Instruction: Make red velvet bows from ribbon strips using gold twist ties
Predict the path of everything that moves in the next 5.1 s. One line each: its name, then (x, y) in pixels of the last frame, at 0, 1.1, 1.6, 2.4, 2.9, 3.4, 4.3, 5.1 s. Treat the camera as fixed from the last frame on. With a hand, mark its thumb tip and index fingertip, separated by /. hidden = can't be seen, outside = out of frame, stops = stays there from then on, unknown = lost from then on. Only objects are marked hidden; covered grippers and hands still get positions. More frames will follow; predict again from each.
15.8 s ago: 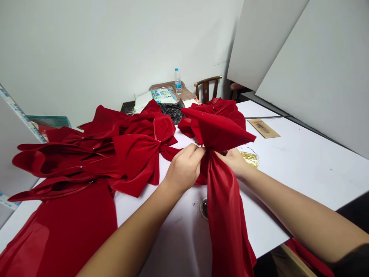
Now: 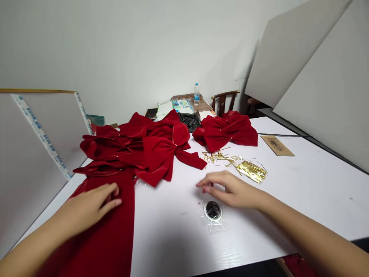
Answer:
red velvet ribbon strip: (104, 223) (138, 203) (180, 147) (174, 161) stops
left hand: (119, 200)/(116, 199) (137, 116)/(134, 113) (158, 82)/(150, 75) (122, 157)/(115, 154) (126, 163)/(121, 161) unknown
right hand: (206, 189)/(197, 190) (217, 219)/(177, 186) (204, 184)/(195, 176) (229, 147)/(231, 141) (228, 149)/(236, 138) (227, 150)/(228, 148) (239, 143)/(243, 144) (242, 140)/(243, 140)

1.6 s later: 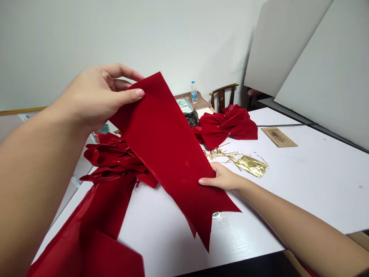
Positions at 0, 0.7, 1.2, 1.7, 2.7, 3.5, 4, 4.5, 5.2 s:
red velvet ribbon strip: (170, 150) (169, 163) (171, 167) (170, 167) (171, 165) (171, 165) (171, 165) (172, 165) (173, 169)
left hand: (140, 89)/(135, 82) (121, 162)/(115, 160) (127, 167)/(122, 166) unknown
right hand: (199, 183)/(192, 176) (223, 144)/(226, 137) (222, 146)/(231, 134) (222, 147)/(224, 144) (233, 139)/(238, 140) (235, 136)/(238, 135) (236, 136)/(237, 136) (236, 136)/(238, 135) (203, 145)/(203, 123)

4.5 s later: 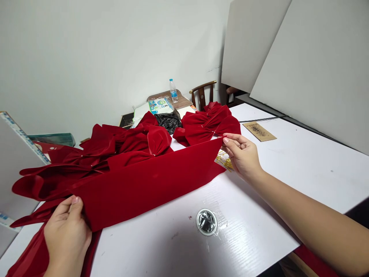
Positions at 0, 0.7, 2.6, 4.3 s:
red velvet ribbon strip: (151, 185) (151, 200) hidden (171, 216)
left hand: (89, 198)/(80, 199) (121, 156)/(133, 155) unknown
right hand: (223, 138)/(225, 136) (186, 166)/(183, 132) unknown

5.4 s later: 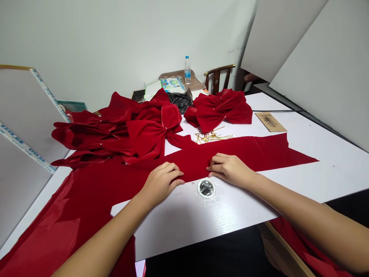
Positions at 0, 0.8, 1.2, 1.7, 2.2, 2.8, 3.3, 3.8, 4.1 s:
left hand: (184, 179)/(184, 175) (179, 178)/(177, 177) (179, 176)/(177, 178) (179, 177)/(178, 179) (178, 175)/(178, 179) (179, 175)/(179, 179) (178, 176)/(174, 182) (178, 174)/(179, 176) (178, 174)/(178, 179)
right hand: (208, 174)/(208, 171) (209, 171)/(211, 171) (209, 169)/(213, 170) (210, 170)/(215, 172) (210, 170)/(214, 173) (211, 170)/(215, 173) (210, 169)/(220, 173) (210, 168)/(210, 170) (211, 169)/(214, 172)

